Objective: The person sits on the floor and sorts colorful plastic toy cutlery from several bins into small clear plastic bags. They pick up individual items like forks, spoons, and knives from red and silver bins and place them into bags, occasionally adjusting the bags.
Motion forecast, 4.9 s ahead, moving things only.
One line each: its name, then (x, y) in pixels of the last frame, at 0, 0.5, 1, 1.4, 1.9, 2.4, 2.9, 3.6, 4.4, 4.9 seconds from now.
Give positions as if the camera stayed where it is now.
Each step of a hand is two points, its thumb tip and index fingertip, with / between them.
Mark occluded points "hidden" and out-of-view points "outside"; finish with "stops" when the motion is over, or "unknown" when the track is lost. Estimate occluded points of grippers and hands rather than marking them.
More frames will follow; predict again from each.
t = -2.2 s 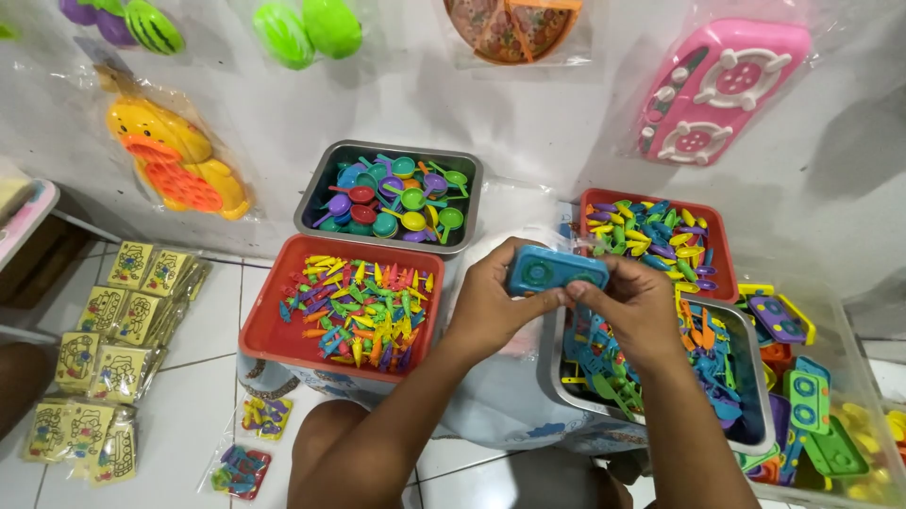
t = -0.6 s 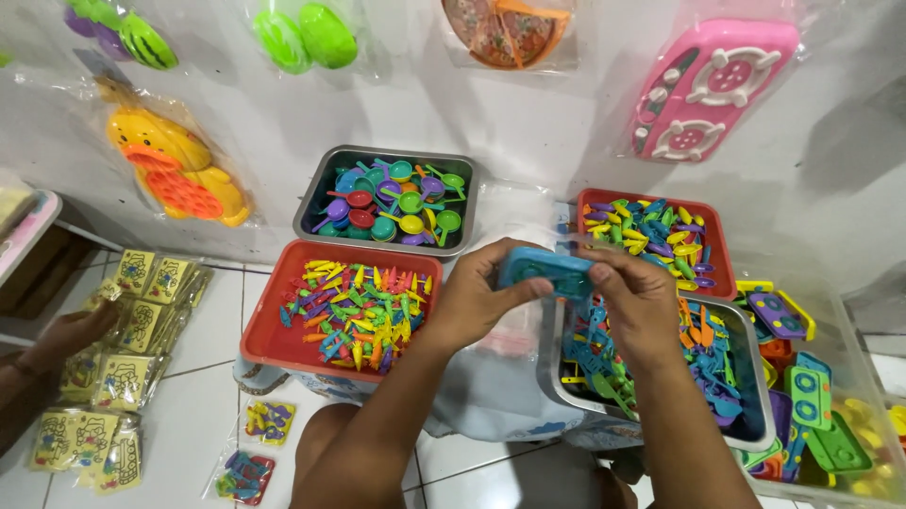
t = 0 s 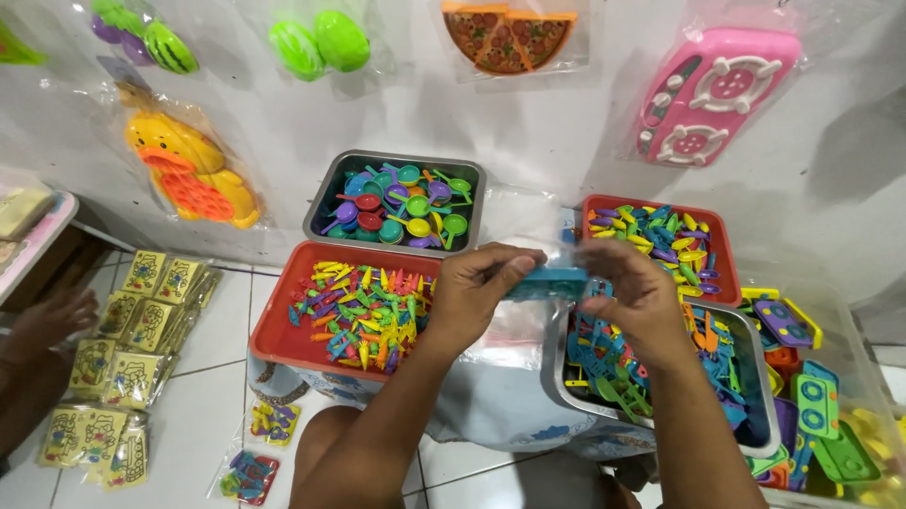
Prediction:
blue toy stove: (546, 284) (555, 286) (563, 291) (546, 283) (541, 296) (531, 293) (530, 305) (525, 315) (480, 329) (492, 330)
clear plastic bag: (558, 269) (576, 263) (583, 258) (560, 255) (559, 264) (551, 257) (530, 261) (537, 255) (473, 266) (465, 264)
left hand: (532, 262)/(539, 252) (545, 293)/(544, 275) (545, 295)/(548, 274) (537, 272)/(544, 254) (531, 264)/(538, 250) (532, 268)/(535, 254) (533, 310)/(526, 226) (534, 294)/(540, 279) (467, 265)/(478, 252) (443, 248)/(452, 223)
right hand: (570, 303)/(580, 250) (599, 274)/(601, 276) (619, 267)/(616, 273) (579, 275)/(572, 272) (574, 280)/(577, 262) (552, 293)/(554, 275) (562, 283)/(565, 271) (536, 301)/(537, 286) (499, 324)/(493, 305) (505, 336)/(501, 311)

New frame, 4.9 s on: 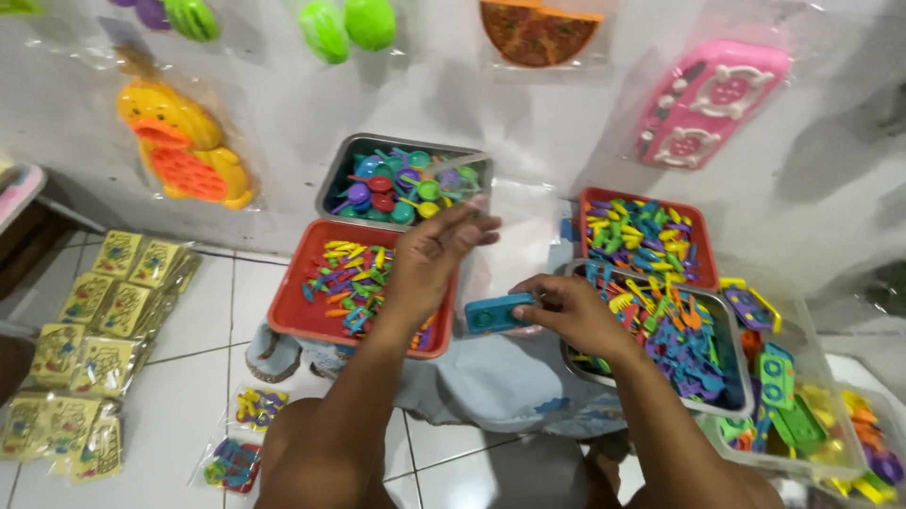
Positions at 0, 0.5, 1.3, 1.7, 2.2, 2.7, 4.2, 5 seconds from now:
clear plastic bag: (484, 247) (514, 254) (521, 250) (521, 250) (523, 254) (524, 253) (540, 289) (547, 283)
red toy cutlery set: hidden hidden hidden (633, 311) (633, 311) (634, 306) (563, 275) (613, 264)
left hand: (474, 229)/(480, 206) (494, 236)/(502, 220) (514, 222)/(522, 209) (512, 224)/(521, 212) (513, 223)/(521, 212) (517, 229)/(527, 216) (557, 275)/(558, 259) (550, 282)/(558, 272)
right hand: (514, 318)/(509, 295) (625, 295)/(629, 266) (631, 315)/(626, 306) (642, 312)/(635, 284) (662, 281)/(658, 276) (646, 309)/(645, 285) (571, 276)/(568, 252) (639, 258)/(647, 240)

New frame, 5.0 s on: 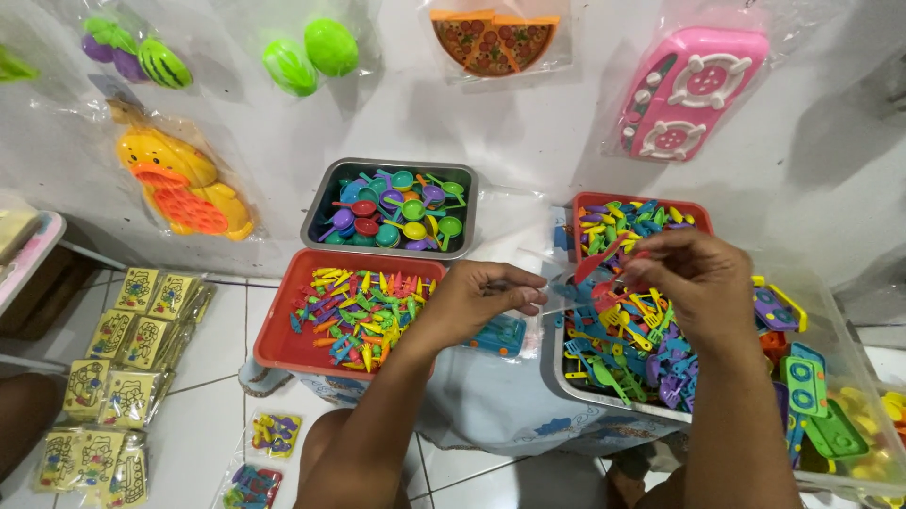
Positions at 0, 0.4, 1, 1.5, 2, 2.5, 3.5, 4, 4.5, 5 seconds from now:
blue toy stove: (494, 334) (502, 337) (492, 341) (492, 341) (494, 342) (505, 344) (521, 355) (525, 352) (525, 358) (522, 359)
clear plastic bag: (532, 298) (546, 301) (531, 298) (531, 295) (521, 283) (527, 288) (524, 307) stops
red toy cutlery set: (602, 273) (590, 268) (572, 272) (542, 287) (521, 258) (540, 266) (531, 282) (538, 285) (532, 292) (529, 298)
left hand: (534, 297)/(544, 285) (542, 310)/(550, 284) (538, 296)/(544, 273) (544, 291)/(547, 272) (508, 252)/(512, 240) (530, 263)/(532, 255) (531, 268)/(534, 242) (532, 262)/(537, 248) (533, 269)/(531, 241) (533, 270)/(523, 227)
right hand: (629, 266)/(636, 246) (615, 263)/(631, 245) (593, 267)/(605, 246) (553, 278)/(560, 262) (566, 270)/(566, 259) (545, 286)/(549, 273) (557, 273)/(561, 240) (557, 268)/(558, 248) (540, 284)/(546, 265) (531, 294)/(538, 278)

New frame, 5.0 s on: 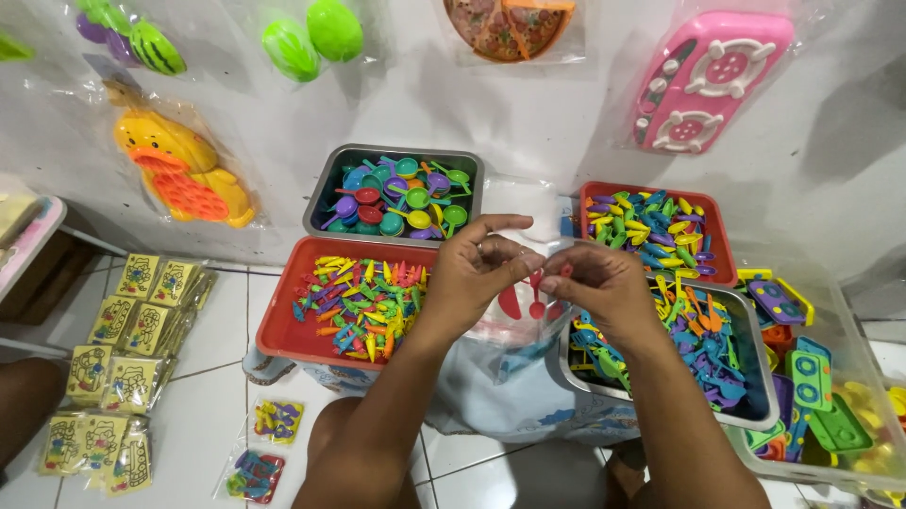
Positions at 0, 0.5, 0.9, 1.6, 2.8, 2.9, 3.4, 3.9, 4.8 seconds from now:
blue toy stove: (527, 353) (527, 346) (523, 337) (516, 342) (522, 335) (523, 333) (521, 335) (512, 333) (522, 318)
clear plastic bag: (531, 304) (544, 294) (545, 291) (551, 280) (550, 278) (550, 276) (551, 277) (550, 275) (536, 252)
red toy cutlery set: (535, 291) (549, 289) (557, 276) (554, 275) (546, 289) (546, 288) (548, 282) (547, 285) (538, 272)
left hand: (540, 263)/(530, 218) (556, 262)/(540, 205) (553, 278)/(556, 258) (543, 272)/(547, 247) (538, 255)/(540, 242) (537, 256)/(537, 249) (548, 279)/(540, 235) (544, 259)/(539, 246) (518, 239)/(506, 234)
right hand: (536, 288)/(544, 271) (556, 272)/(553, 272) (577, 254)/(580, 242) (581, 250)/(585, 237) (555, 269)/(556, 254) (558, 268)/(558, 255) (555, 269)/(558, 255) (560, 266)/(563, 253) (546, 281)/(544, 253)

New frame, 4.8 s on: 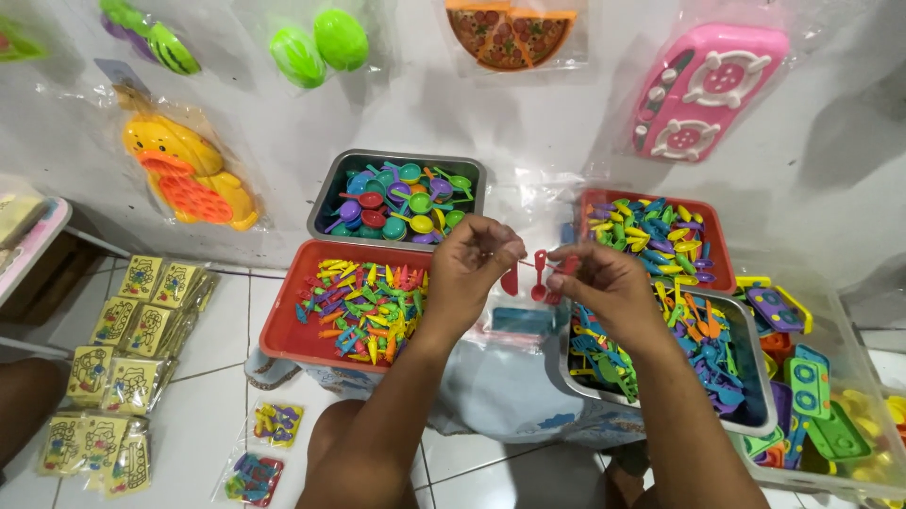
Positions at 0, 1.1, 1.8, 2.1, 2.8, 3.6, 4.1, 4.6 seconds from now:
blue toy stove: (522, 321) (517, 335) (519, 333) (511, 331) (528, 344) (553, 323) (550, 332) (557, 332)
clear plastic bag: (537, 256) (537, 274) (540, 270) (543, 276) (570, 273) (601, 258) (591, 264) (588, 262)
red toy cutlery set: (538, 276) (544, 278) (543, 293) (543, 290) (566, 283) (587, 273) (577, 285) (560, 289)
left hand: (519, 243)/(507, 238) (544, 280)/(539, 233) (545, 275)/(541, 257) (542, 274)/(533, 224) (539, 319)/(547, 274) (557, 327)/(565, 297) (575, 300)/(574, 293) (574, 309)/(567, 287)
right hand: (546, 285)/(544, 257) (572, 267)/(575, 255) (567, 271)/(571, 262) (551, 283)/(555, 266) (578, 261)/(582, 248) (612, 244)/(615, 244) (586, 260)/(598, 251) (574, 266)/(590, 254)

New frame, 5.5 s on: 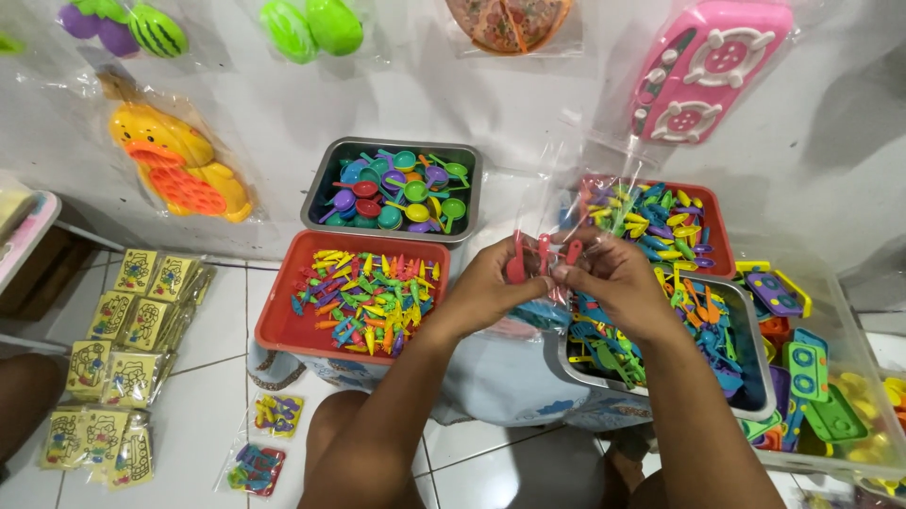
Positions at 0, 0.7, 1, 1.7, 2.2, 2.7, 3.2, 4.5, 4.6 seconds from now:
blue toy stove: (539, 314) (527, 319) (531, 327) (534, 324) (524, 317) (526, 298) (530, 296) (546, 298) (551, 299)
clear plastic bag: (571, 240) (562, 260) (570, 261) (577, 257) (570, 247) (555, 229) (553, 210) (563, 221) (567, 220)
red toy cutlery set: (542, 260) (545, 271) (541, 277) (565, 272) (557, 264) (544, 243) (544, 241) (548, 260) (550, 258)
left hand: (550, 287)/(548, 262) (551, 294)/(550, 261) (554, 302)/(557, 262) (541, 312)/(548, 266) (542, 290)/(550, 263) (540, 275)/(540, 249) (544, 270)/(540, 244) (527, 316)/(529, 233) (527, 309)/(530, 230)
right hand: (556, 276)/(554, 244) (569, 266)/(564, 248) (559, 262)/(562, 247) (587, 246)/(584, 242) (576, 263)/(580, 237) (578, 254)/(578, 230) (574, 256)/(572, 238) (567, 266)/(571, 265) (569, 266)/(573, 268)

